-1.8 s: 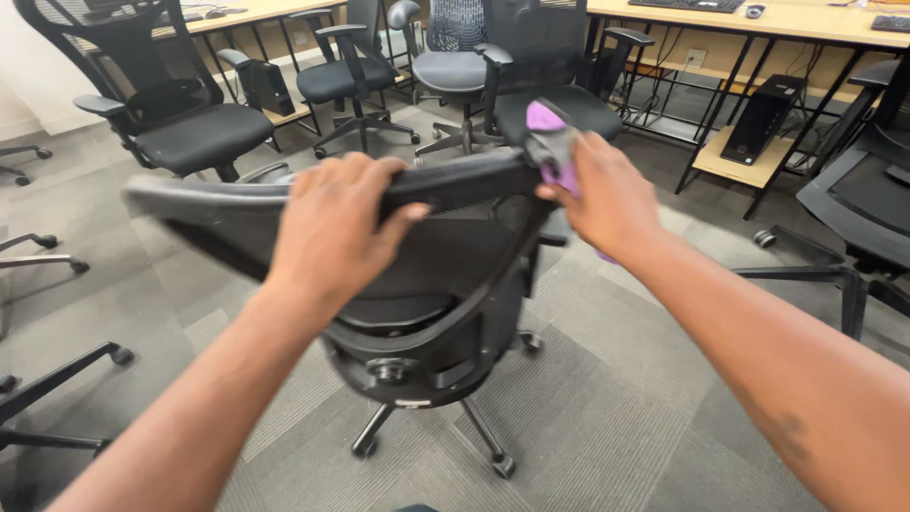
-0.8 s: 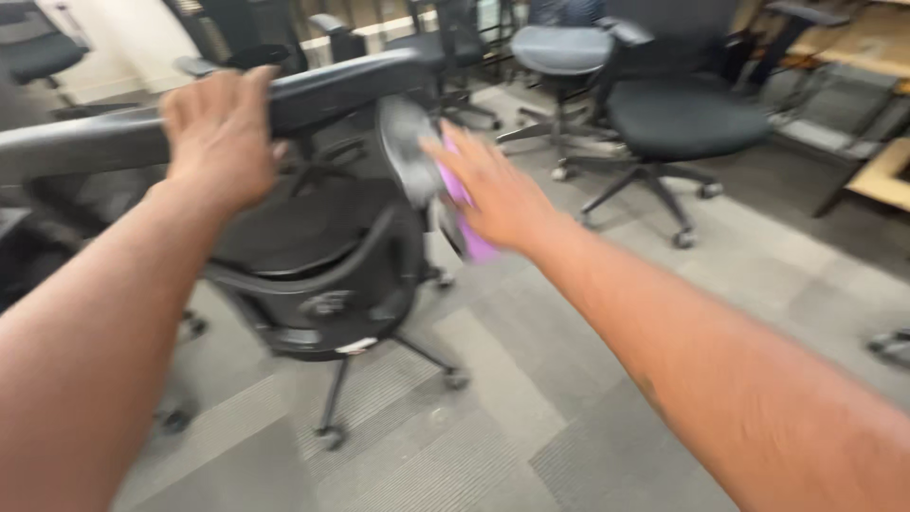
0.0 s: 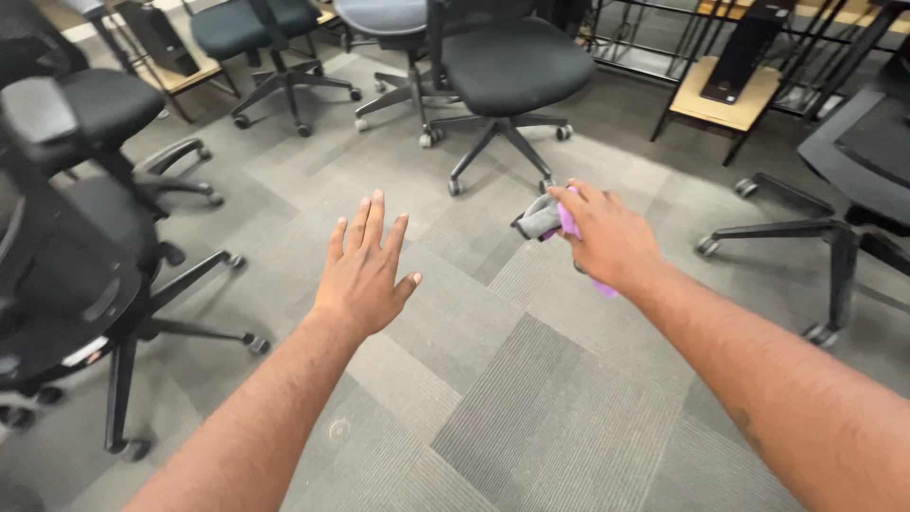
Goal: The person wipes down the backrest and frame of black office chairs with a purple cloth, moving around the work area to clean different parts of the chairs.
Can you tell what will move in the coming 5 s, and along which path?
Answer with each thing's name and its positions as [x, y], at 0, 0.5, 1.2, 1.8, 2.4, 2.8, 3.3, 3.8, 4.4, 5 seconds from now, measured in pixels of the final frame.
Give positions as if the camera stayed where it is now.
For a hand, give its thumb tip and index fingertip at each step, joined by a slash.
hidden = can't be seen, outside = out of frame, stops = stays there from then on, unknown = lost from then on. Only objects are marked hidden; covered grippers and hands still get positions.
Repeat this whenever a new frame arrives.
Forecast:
purple and grey cloth: [557, 220] [572, 85] outside outside outside outside [623, 3] [629, 83] [628, 161] [644, 259]
black mesh office chair with square back marked R: [512, 60] [512, 60] [512, 60] [512, 60] [522, 53] [512, 42] [498, 84] [506, 132] [519, 167] [449, 247]
left hand: [416, 273]/[402, 209] [420, 130]/[397, 66] outside [463, 8]/outside [459, 34]/[484, 15] [538, 44]/[544, 16] [512, 81]/[515, 41] [583, 149]/[557, 98] [565, 230]/[543, 172] [606, 374]/[550, 295]
right hand: [565, 236]/[551, 187] [576, 103]/[573, 43] outside outside outside outside [623, 15]/outside [630, 97]/[621, 60] [634, 176]/[614, 131] [638, 275]/[624, 242]

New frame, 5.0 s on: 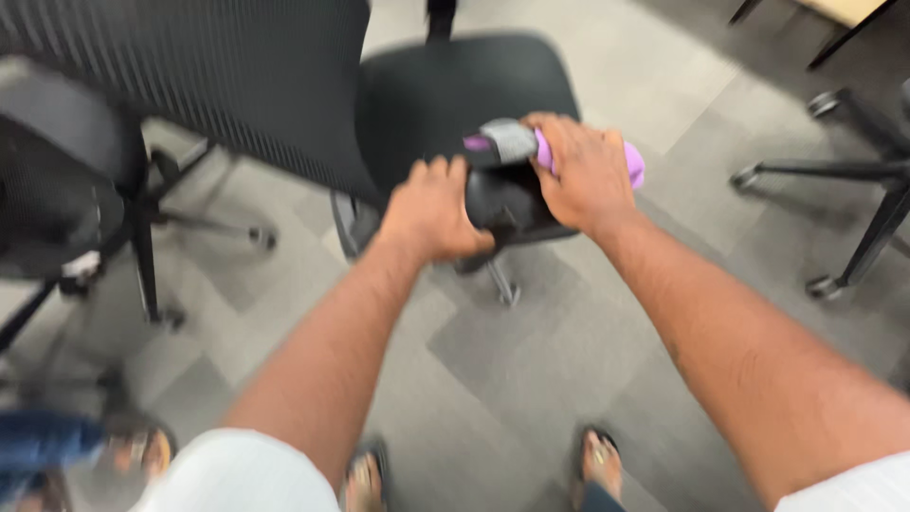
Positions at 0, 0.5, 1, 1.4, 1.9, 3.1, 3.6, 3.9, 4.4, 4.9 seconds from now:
purple and grey cloth: [540, 148] [456, 191] [416, 317] [507, 258] [506, 30] outside [435, 37] [506, 146] [510, 205] [462, 193]
black mesh office chair with square back marked R: [412, 121] [341, 164] [311, 240] [320, 229] [361, 255] [364, 265] [333, 296] [321, 309] [358, 355] [361, 338]
left hand: [487, 242]/[457, 172] [396, 283]/[357, 218] [348, 375]/[336, 299] [432, 372]/[395, 301] [568, 511]/[569, 413] [141, 242]/[64, 117] [114, 250]/outside [180, 234]/outside [193, 332]/outside [244, 332]/outside
right hand: [533, 162]/[524, 129] [440, 204]/[451, 175] [405, 328]/[412, 302] [513, 278]/[514, 240] [502, 83]/[547, 19] outside [406, 225]/[212, 87] [442, 242]/[322, 173] [453, 242]/[473, 171] [448, 247]/[456, 189]

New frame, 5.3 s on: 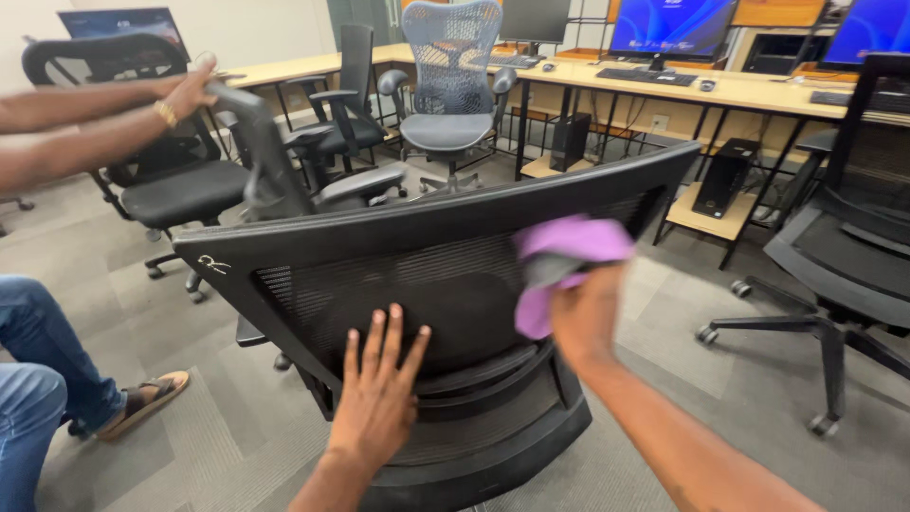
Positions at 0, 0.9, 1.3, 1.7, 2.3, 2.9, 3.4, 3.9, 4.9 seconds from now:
purple and grey cloth: [566, 265] [486, 283] [598, 251] [456, 302] [507, 279] [504, 251] [591, 209] [541, 238] [395, 299]
black mesh office chair with square back marked R: [455, 348] [439, 337] [450, 341] [434, 352] [442, 349] [429, 344] [427, 322] [431, 325] [444, 318]
left hand: [410, 400]/[425, 327] [458, 431]/[463, 366] [451, 418]/[436, 368] [449, 421]/[435, 371] [468, 409]/[436, 379] [461, 412]/[453, 385] [466, 401]/[455, 373] [463, 405]/[455, 371] [463, 404]/[450, 378]
right hand: [560, 286]/[606, 240] [479, 313]/[500, 276] [578, 264]/[616, 226] [467, 320]/[457, 297] [471, 317]/[486, 289] [464, 286]/[497, 254] [530, 244]/[553, 224] [527, 266]/[554, 225] [424, 330]/[424, 313]

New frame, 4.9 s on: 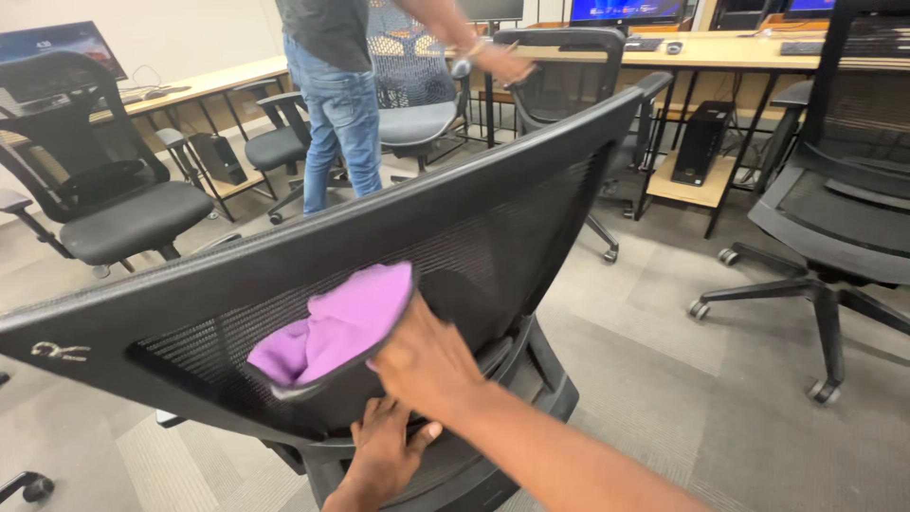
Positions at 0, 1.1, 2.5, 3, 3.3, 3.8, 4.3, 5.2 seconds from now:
purple and grey cloth: [341, 330] [518, 299] [317, 357] [279, 299] [364, 309] [279, 283] [292, 300] [484, 401]
black mesh office chair with square back marked R: [405, 341] [423, 362] [401, 356] [398, 367] [390, 385] [373, 380] [376, 381] [353, 379]
left hand: [438, 430]/[422, 402] [440, 438]/[428, 396] [343, 368]/[355, 344] [283, 302]/[215, 324] [445, 289]/[399, 258] [299, 290]/[219, 289] [334, 328]/[340, 312] [492, 438]/[511, 415]
right hand: [381, 361]/[378, 343] [509, 323]/[539, 284] [376, 393]/[347, 342] [395, 203]/[421, 174] [366, 204]/[378, 200] [377, 197]/[386, 202] [418, 198]/[425, 206] [401, 198]/[412, 196]

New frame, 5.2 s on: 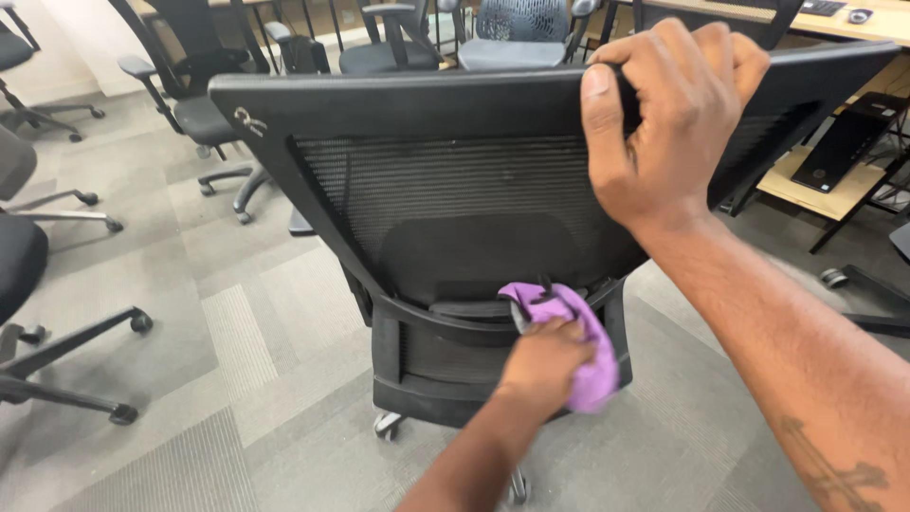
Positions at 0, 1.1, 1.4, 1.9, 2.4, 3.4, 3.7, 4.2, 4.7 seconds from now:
purple and grey cloth: [569, 334] [625, 236] [565, 285] [612, 311] [529, 289] [573, 255] [596, 242] [573, 290] [620, 246]
black mesh office chair with square back marked R: [491, 263] [492, 264] [490, 268] [490, 273] [483, 264] [476, 285] [480, 279] [490, 276] [493, 273]
left hand: [569, 369]/[594, 353] [496, 330]/[466, 277] [492, 350]/[470, 300] [499, 337]/[469, 308] [496, 332]/[471, 306] [515, 374]/[513, 318] [515, 365]/[511, 314] stops
right hand: [604, 83]/[604, 89] [632, 236]/[646, 215] [523, 301]/[539, 263] [600, 328]/[618, 294] [512, 319]/[516, 301] [569, 283]/[585, 238] [596, 254]/[627, 216] [562, 310]/[561, 269] [595, 274]/[594, 234]

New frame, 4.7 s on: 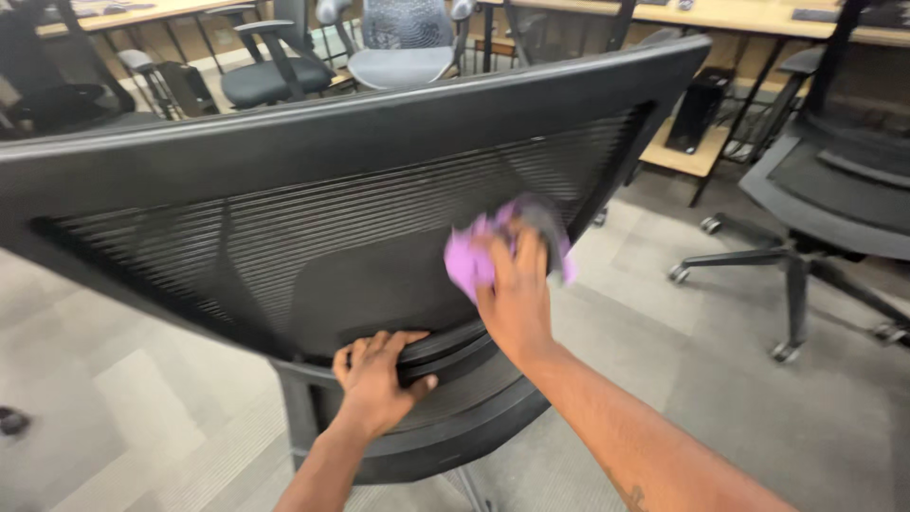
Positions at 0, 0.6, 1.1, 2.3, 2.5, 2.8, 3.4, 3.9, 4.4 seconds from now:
purple and grey cloth: [505, 249] [525, 223] [520, 232] [260, 242] [300, 241] [227, 240] [219, 276] [246, 250] [468, 211]
black mesh office chair with square back marked R: [398, 292] [398, 291] [403, 287] [356, 309] [370, 306] [370, 306] [388, 299] [391, 290] [373, 285]
left hand: [432, 386]/[422, 336] [430, 381]/[420, 332] [429, 381]/[422, 329] [267, 224]/[195, 239] [300, 242]/[223, 233] [291, 235]/[207, 248] [228, 273]/[155, 292] [262, 259]/[191, 250] [484, 236]/[448, 188]
right hand: [489, 280]/[477, 242] [518, 256]/[500, 227] [523, 248]/[519, 211] [385, 61]/[411, 90] [414, 129]/[421, 81] [484, 276]/[473, 246] [424, 361]/[410, 313] [419, 357]/[410, 321] [420, 355]/[402, 319]

